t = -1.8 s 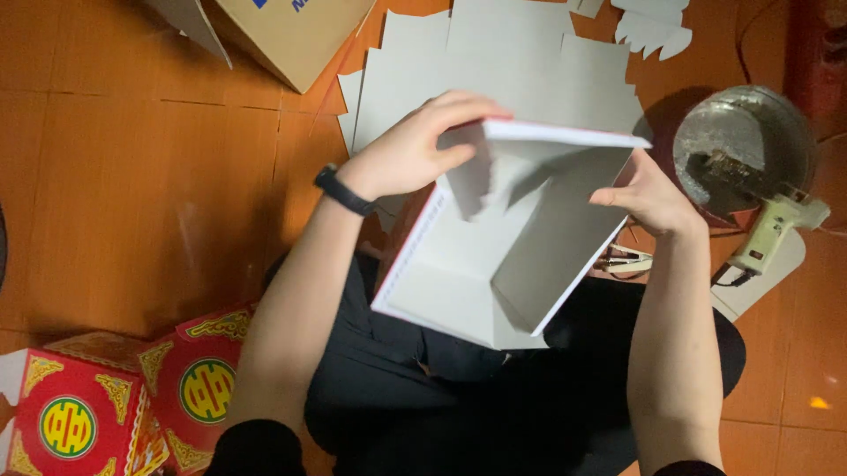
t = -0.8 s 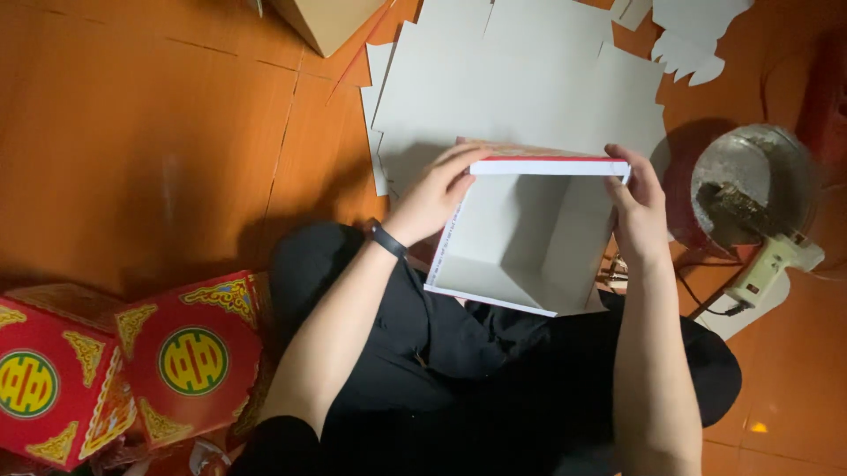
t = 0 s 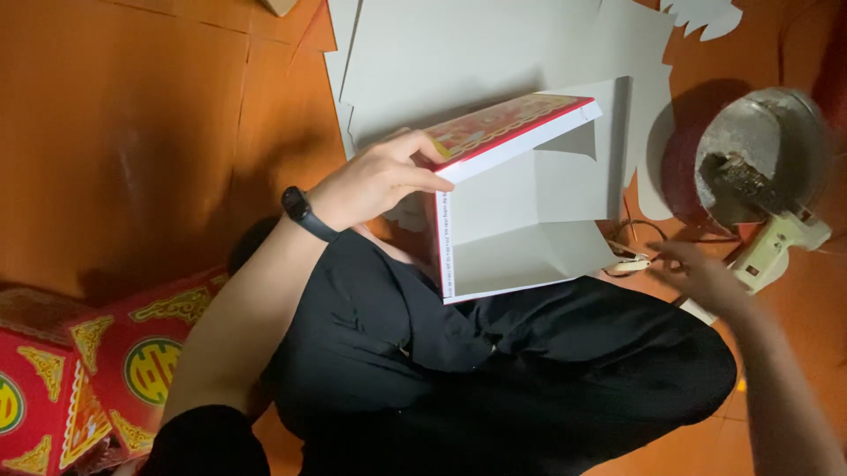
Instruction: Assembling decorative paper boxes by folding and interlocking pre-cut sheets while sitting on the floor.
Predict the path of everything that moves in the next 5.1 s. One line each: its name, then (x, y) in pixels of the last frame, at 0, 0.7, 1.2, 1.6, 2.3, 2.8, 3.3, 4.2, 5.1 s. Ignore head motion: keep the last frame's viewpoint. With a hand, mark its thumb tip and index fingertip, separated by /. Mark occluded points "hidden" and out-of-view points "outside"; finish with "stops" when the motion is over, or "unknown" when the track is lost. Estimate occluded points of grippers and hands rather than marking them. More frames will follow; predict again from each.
red and yellow decorated paper box: (527, 198) (522, 190) (510, 191) (493, 210) (495, 214) (503, 220) (514, 222) (474, 191) (541, 158)
small cream stapler: (627, 262) (716, 217) (456, 213) (497, 243) (514, 243) (493, 221) (486, 243) (434, 281) (601, 261)
left hand: (434, 186)/(452, 190) (439, 172)/(452, 173) (421, 160)/(426, 156) (436, 189)/(452, 170) (447, 191)/(459, 198) (455, 195)/(463, 202) (460, 228)/(470, 186) (452, 173)/(485, 108) (447, 174)/(452, 120)
right hand: (652, 271)/(649, 240) (686, 228)/(696, 226) (422, 223)/(437, 214) (440, 261)/(464, 253) (448, 262)/(468, 245) (507, 198)/(475, 214) (474, 227)/(467, 217) (431, 301)/(423, 266) (617, 175)/(649, 127)

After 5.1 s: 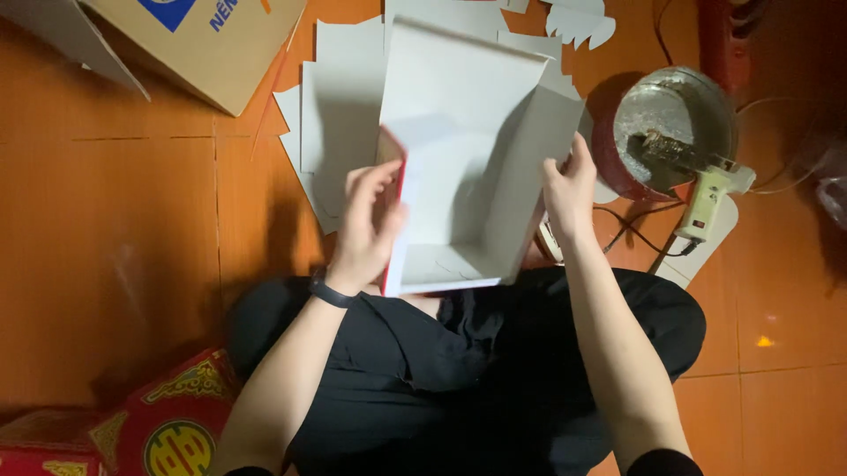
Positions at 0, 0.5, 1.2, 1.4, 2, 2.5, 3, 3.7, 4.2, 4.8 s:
red and yellow decorated paper box: (474, 172) (453, 193) (458, 189) (466, 206) (455, 204) (452, 205) (450, 199) (448, 201) (444, 198) (465, 197)
left hand: (396, 203)/(387, 159) (381, 144)/(373, 141) (394, 159)/(385, 169) (402, 191)/(408, 183) (434, 283)/(420, 215) (404, 271)/(408, 229) (412, 275)/(396, 245) (410, 271)/(398, 246) (376, 228)/(376, 200) (391, 189)/(404, 173)
right hand: (546, 171)/(558, 127) (531, 188)/(537, 141) (528, 214)/(515, 158) (549, 197)/(503, 187) (546, 219)/(543, 165) (542, 220)/(542, 186) (545, 220)/(546, 185) (531, 239)/(536, 215) (523, 198)/(523, 179) (553, 235)/(564, 205)

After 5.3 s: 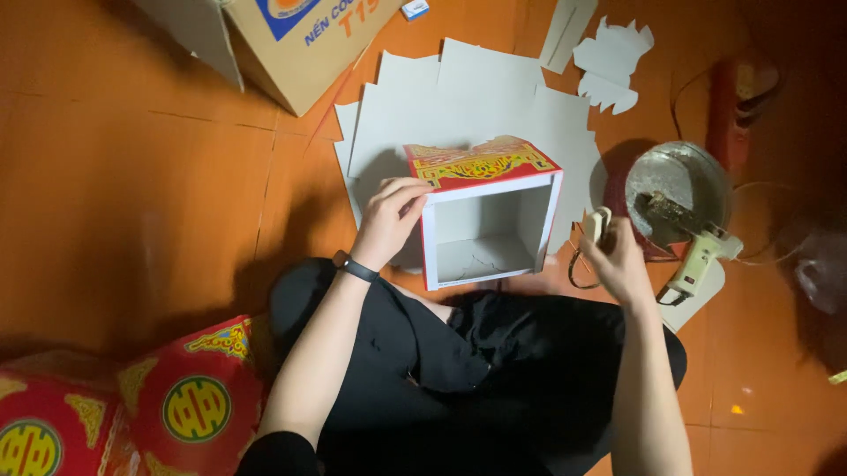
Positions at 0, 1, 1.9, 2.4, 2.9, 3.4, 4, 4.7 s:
red and yellow decorated paper box: (484, 214) (498, 230) (470, 283) (483, 301) (496, 303) (498, 306) (538, 304) (475, 300)
small cream stapler: (600, 226) (436, 251) (420, 342) (539, 339) (571, 332) (580, 327) (577, 336) (452, 387)
left hand: (426, 197)/(435, 192) (426, 251)/(430, 232) (448, 232)/(462, 205) (537, 291)/(566, 274) (574, 312)/(589, 302) (577, 315)/(597, 274) (559, 323)/(578, 298) (388, 231)/(386, 258)
right hand: (577, 243)/(594, 233) (410, 255)/(413, 237) (416, 356)/(401, 332) (545, 323)/(513, 290) (592, 318)/(551, 298) (590, 296)/(547, 270) (567, 308)/(557, 244) (450, 395)/(435, 366)

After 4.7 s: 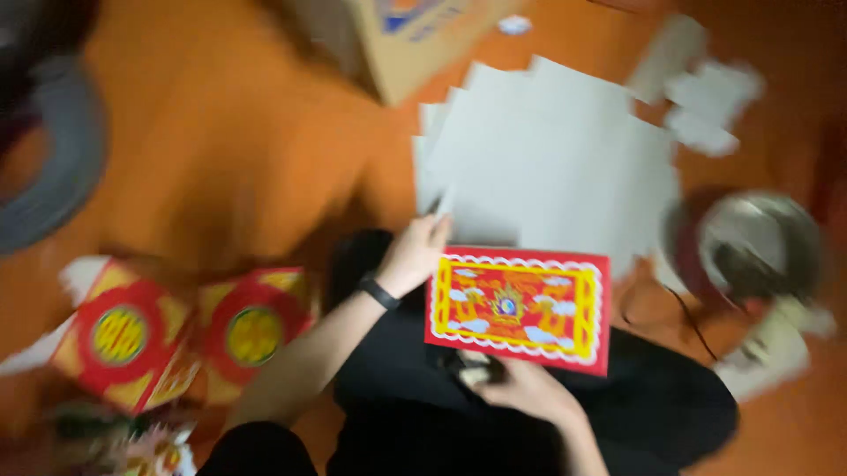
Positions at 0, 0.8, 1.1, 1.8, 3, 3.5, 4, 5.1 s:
red and yellow decorated paper box: (516, 304) (217, 193) stops
small cream stapler: (476, 370) (586, 289) (640, 312) (646, 328) stops
pre-cut sheet, white with red printed side: (549, 178) (549, 178) (549, 178) (543, 173) (551, 153) (552, 153) (526, 159) (539, 176)
left hand: (448, 216)/(440, 241) (162, 243)/(154, 250) (448, 239)/(442, 200) (435, 204)/(419, 198) (499, 193)/(482, 200) (468, 192)/(458, 183) (501, 188)/(486, 157) (458, 189)/(463, 205)
right hand: (472, 385)/(463, 355) (575, 292)/(582, 294) (621, 299)/(636, 292) (530, 291)/(555, 257) (487, 221)/(498, 186) (535, 179)/(526, 180) (548, 164)/(533, 170) (519, 209)/(523, 198)

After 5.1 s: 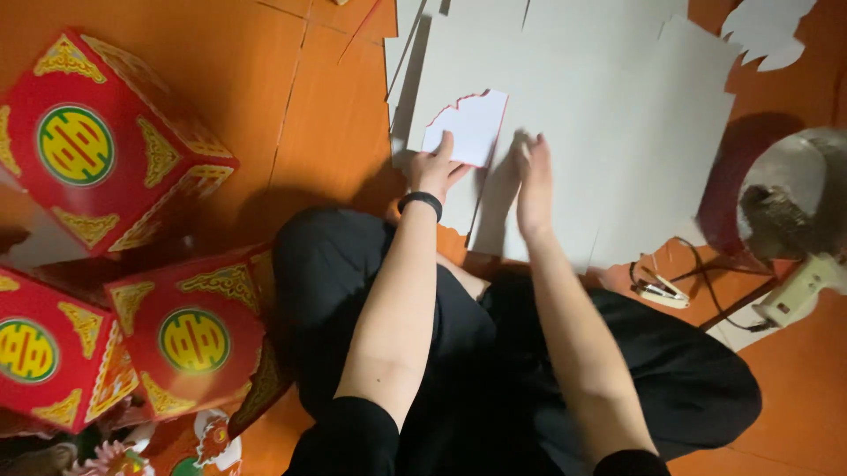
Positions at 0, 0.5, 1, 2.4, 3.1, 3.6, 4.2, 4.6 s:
pre-cut sheet, white with red printed side: (562, 112) (568, 112) (618, 106) (560, 114) (562, 125) (579, 127) (588, 117) (598, 116)
left hand: (450, 127)/(454, 146) (436, 136)/(436, 118) (541, 204)/(545, 154) (506, 128)/(484, 137) (433, 60)/(414, 52) (474, 128)/(485, 126) (470, 187)/(466, 176) (529, 176)/(511, 160)
right hand: (528, 153)/(532, 135) (564, 130)/(531, 153) (525, 144)/(526, 134) (488, 172)/(507, 131) (565, 173)/(567, 137) (642, 161)/(643, 156) (513, 233)/(508, 192) (501, 242)/(503, 193)

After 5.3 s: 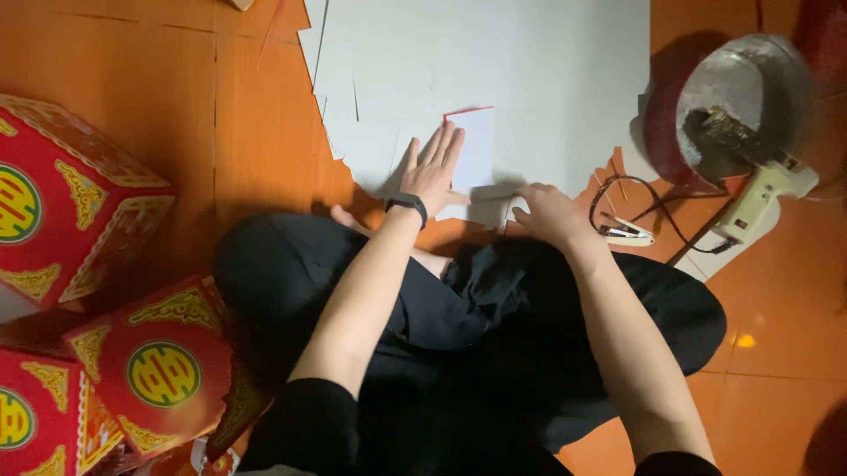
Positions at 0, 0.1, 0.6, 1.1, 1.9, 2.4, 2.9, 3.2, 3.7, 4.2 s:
pre-cut sheet, white with red printed side: (503, 79) (503, 79) (498, 91) (493, 91) (486, 72) (510, 101) (520, 104) (498, 102) (509, 118) (502, 122)
left hand: (467, 193)/(461, 128) (476, 195)/(458, 121) (449, 172)/(435, 164) (471, 173)/(456, 164) (415, 118)/(389, 119) (445, 102)/(446, 117) (452, 103)/(457, 86) (422, 76)/(432, 70) (430, 89)/(422, 98) (432, 112)/(403, 68)
right hand: (512, 211)/(516, 198) (519, 212)/(526, 191) (500, 189)/(500, 187) (520, 178)/(530, 171) (525, 202)/(527, 192) (449, 120)/(451, 69) (528, 81)/(477, 79) (482, 101)/(485, 85) (452, 133)/(444, 96) (443, 153)/(431, 122)

